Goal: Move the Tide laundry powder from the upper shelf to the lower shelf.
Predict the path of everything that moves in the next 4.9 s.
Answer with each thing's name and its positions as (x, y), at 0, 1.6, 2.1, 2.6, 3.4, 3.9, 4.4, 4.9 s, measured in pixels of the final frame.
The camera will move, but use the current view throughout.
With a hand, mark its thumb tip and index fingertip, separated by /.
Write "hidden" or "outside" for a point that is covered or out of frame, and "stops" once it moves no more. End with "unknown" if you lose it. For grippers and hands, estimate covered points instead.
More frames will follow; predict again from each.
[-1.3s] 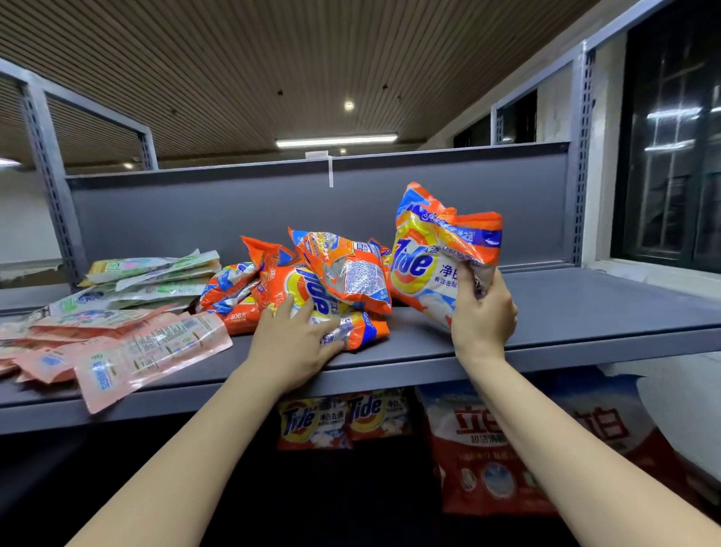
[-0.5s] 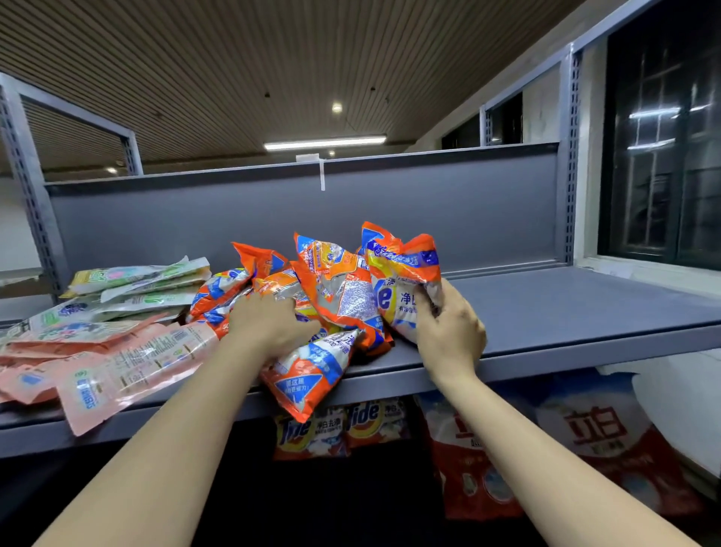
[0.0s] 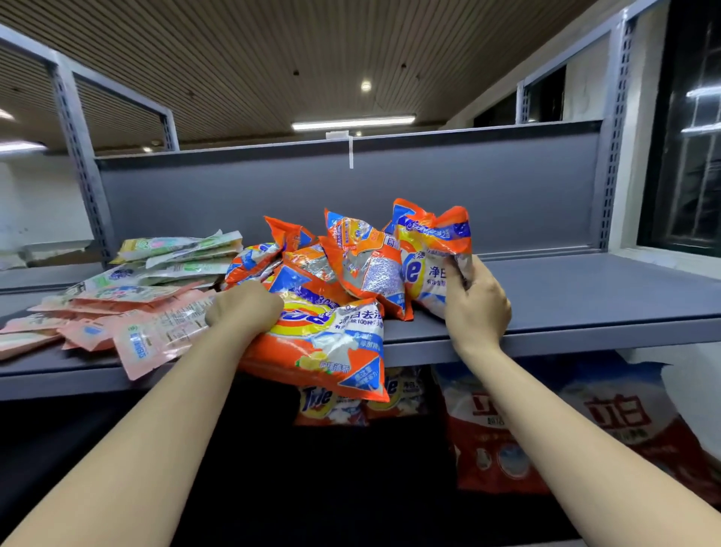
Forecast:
orange Tide powder bag: (428, 254) (401, 423) (387, 405) (393, 402) stops
orange Tide powder bag: (315, 336) (303, 433) (320, 412) (320, 406) stops
orange Tide powder bag: (366, 262) (366, 262) (366, 262) (366, 262) (366, 262) (366, 262) (369, 251) (436, 255)
orange Tide powder bag: (313, 265) (313, 265) (313, 265) (313, 265) (313, 265) (313, 265) (313, 265) (340, 266)
left hand: (269, 297)/(258, 297) (265, 425)/(274, 427) (284, 398)/(291, 395) (364, 444)/(355, 410) (363, 437)/(358, 421) (376, 398)/(358, 417) (297, 301)/(291, 289) (339, 295)/(335, 262)
right hand: (452, 256)/(453, 271) (422, 392)/(415, 383) (404, 383)/(408, 374) (397, 439)/(400, 402) (402, 450)/(405, 428) (409, 422)/(412, 411) (348, 297)/(373, 260) (467, 243)/(458, 255)

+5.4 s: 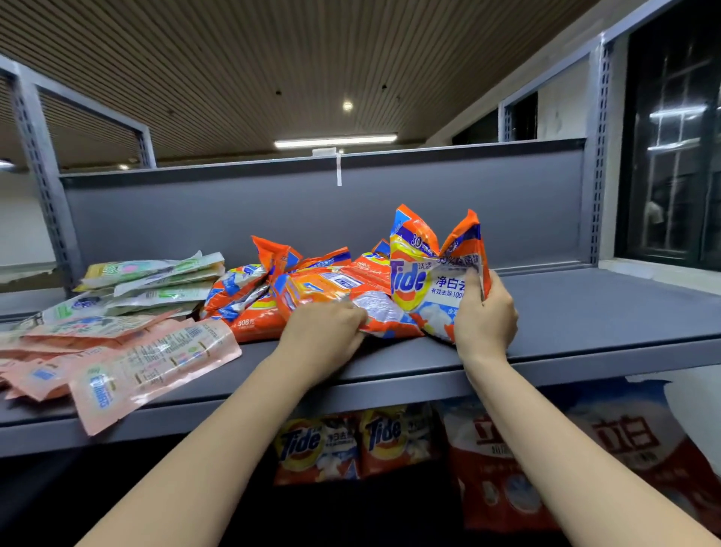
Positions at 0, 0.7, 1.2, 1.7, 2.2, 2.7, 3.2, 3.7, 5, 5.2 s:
orange Tide powder bag: (434, 276) (438, 278) (441, 275) (433, 276) (483, 303) (448, 455) (408, 469) (385, 453) (392, 445) (393, 446)
orange Tide powder bag: (344, 295) (356, 292) (358, 310) (345, 320) (313, 321) (319, 526) (293, 489) (318, 469) (311, 458) (311, 456)
left hand: (365, 329)/(359, 326) (311, 275)/(318, 264) (329, 274)/(292, 255) (296, 306)/(295, 312) (218, 323)/(235, 330) (250, 481)/(262, 499) (238, 468)/(234, 478) (278, 443)/(270, 451) (357, 497)/(344, 457) (359, 491)/(344, 451)
right hand: (479, 267)/(465, 279) (481, 266)/(467, 275) (479, 266)/(464, 277) (474, 270)/(461, 287) (555, 303)/(547, 344) (503, 416)/(504, 448) (431, 429)/(427, 452) (418, 434)/(424, 395) (404, 489)/(418, 448) (403, 484)/(415, 442)

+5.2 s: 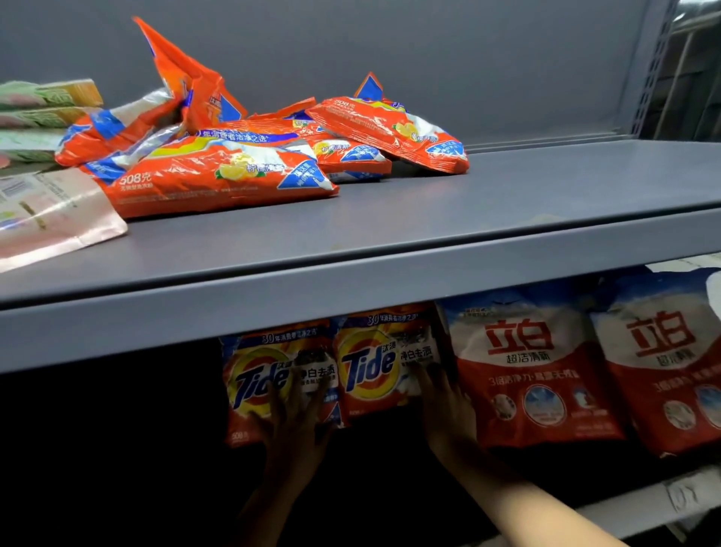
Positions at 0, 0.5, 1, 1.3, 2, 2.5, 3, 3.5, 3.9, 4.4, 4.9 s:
orange Tide powder bag: (385, 361) (392, 359) (405, 368) stops
orange Tide powder bag: (391, 132) (391, 132) (391, 132) (391, 132) (391, 138) (483, 135) (522, 93) (520, 65) (543, 61) (597, 58) (638, 382)
orange Tide powder bag: (222, 173) (222, 173) (222, 173) (222, 173) (267, 163) (285, 175) (328, 86) (314, 73) (285, 76) (277, 87) (341, 452)
left hand: (345, 416)/(324, 372) (341, 414)/(330, 385) (371, 322)/(349, 340) (215, 117)/(190, 103) (208, 121)/(166, 135) (237, 151)/(209, 158) (232, 42)/(226, 50) outside outside/(167, 20) outside/(133, 61) (132, 348)/(200, 473)
right hand: (399, 403)/(412, 355) (428, 415)/(420, 371) (518, 340)/(523, 382) (475, 75)/(504, 134) (431, 155)/(443, 152) (556, 141)/(534, 86) (563, 53)/(567, 18) outside outside outside/(667, 56) (674, 283)/outside

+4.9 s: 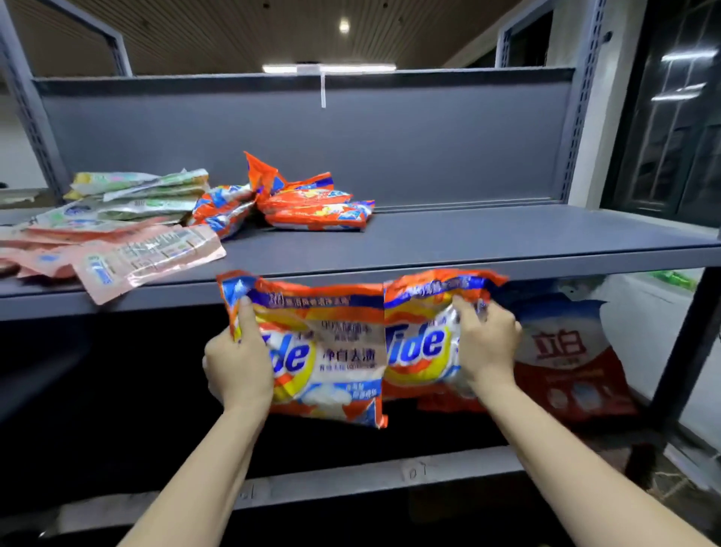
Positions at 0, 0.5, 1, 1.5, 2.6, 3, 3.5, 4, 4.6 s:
orange Tide powder bag: (434, 333) (384, 380) (361, 369) (366, 365) (369, 359) (365, 352) stops
orange Tide powder bag: (310, 350) (277, 408) (301, 386) (297, 387) (296, 377) stops
orange Tide powder bag: (321, 217) (321, 217) (321, 217) (321, 217) (321, 217) (321, 217) (321, 217) (316, 213) (381, 206)
orange Tide powder bag: (228, 199) (228, 199) (228, 199) (228, 199) (228, 199) (228, 199) (228, 199) (233, 191) (324, 184)
left hand: (243, 297)/(258, 345) (231, 376)/(224, 403) (263, 348)/(252, 363) (329, 406)/(312, 378) (325, 381)/(313, 361) (322, 335)/(315, 344) (248, 201)/(240, 190) (237, 201)/(238, 193) (320, 189)/(317, 197)
right hand: (456, 293)/(466, 327) (405, 357)/(402, 369) (379, 341)/(393, 333) (346, 364)/(342, 342) (370, 385)/(360, 352) (356, 356)/(351, 342) (341, 204)/(344, 205) (338, 214)/(344, 213) (410, 194)/(407, 186)

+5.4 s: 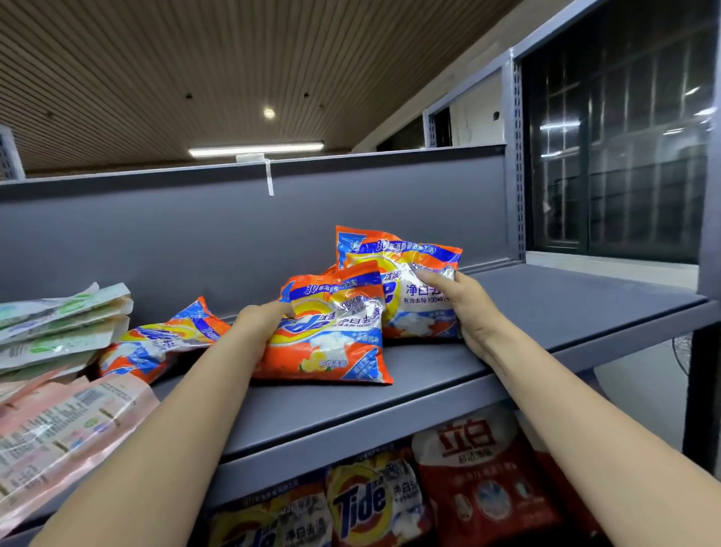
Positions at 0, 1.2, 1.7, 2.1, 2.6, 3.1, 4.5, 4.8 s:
orange Tide powder bag: (406, 282) (510, 421) (433, 534) (378, 526) (380, 530) (380, 523) (379, 510) (379, 510)
orange Tide powder bag: (327, 327) (313, 502) outside outside outside outside outside outside
orange Tide powder bag: (163, 342) (163, 342) (163, 342) (163, 342) (163, 342) (163, 342) (181, 334) (173, 334)
left hand: (295, 316)/(280, 322) (159, 504)/(189, 497) outside outside outside outside/(314, 523) (185, 357)/(182, 328) (163, 352)/(173, 345)
right hand: (410, 285)/(410, 280) (572, 349)/(581, 399) (476, 505)/(477, 523) (419, 477)/(414, 468) outside/(377, 519) outside/(358, 514) (337, 316)/(344, 303) (331, 324)/(324, 300)

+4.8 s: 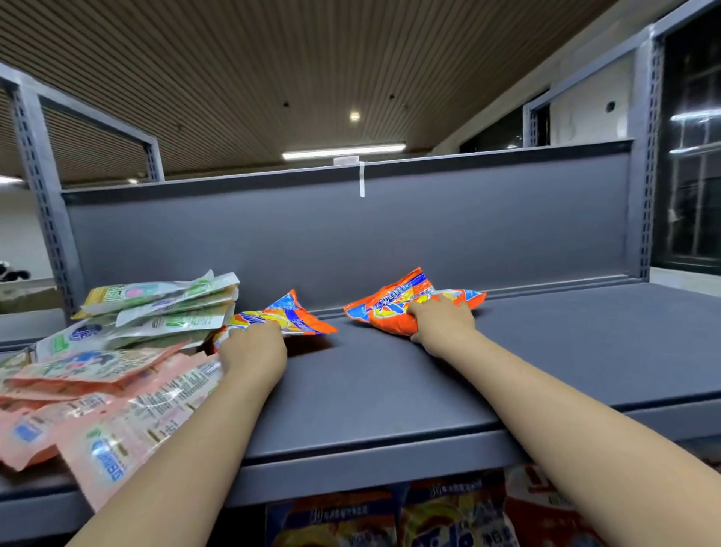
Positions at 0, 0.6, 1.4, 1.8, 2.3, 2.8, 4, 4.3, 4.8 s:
orange Tide powder bag: (406, 307) (441, 332) (494, 307) (496, 305) (506, 308) (585, 330) outside outside outside
orange Tide powder bag: (270, 321) (337, 343) (366, 340) (370, 337) (370, 332) (370, 343) outside outside outside
left hand: (264, 338)/(271, 332) (373, 310)/(359, 321) (317, 319)/(299, 322) (308, 316)/(301, 316) (340, 304)/(321, 315) (283, 333)/(298, 352) outside outside outside
right hand: (417, 330)/(410, 303) (428, 310)/(456, 306) (517, 300)/(601, 258) (519, 312)/(607, 280) (551, 302)/(556, 299) outside/(714, 331) outside/(535, 543) outside outside

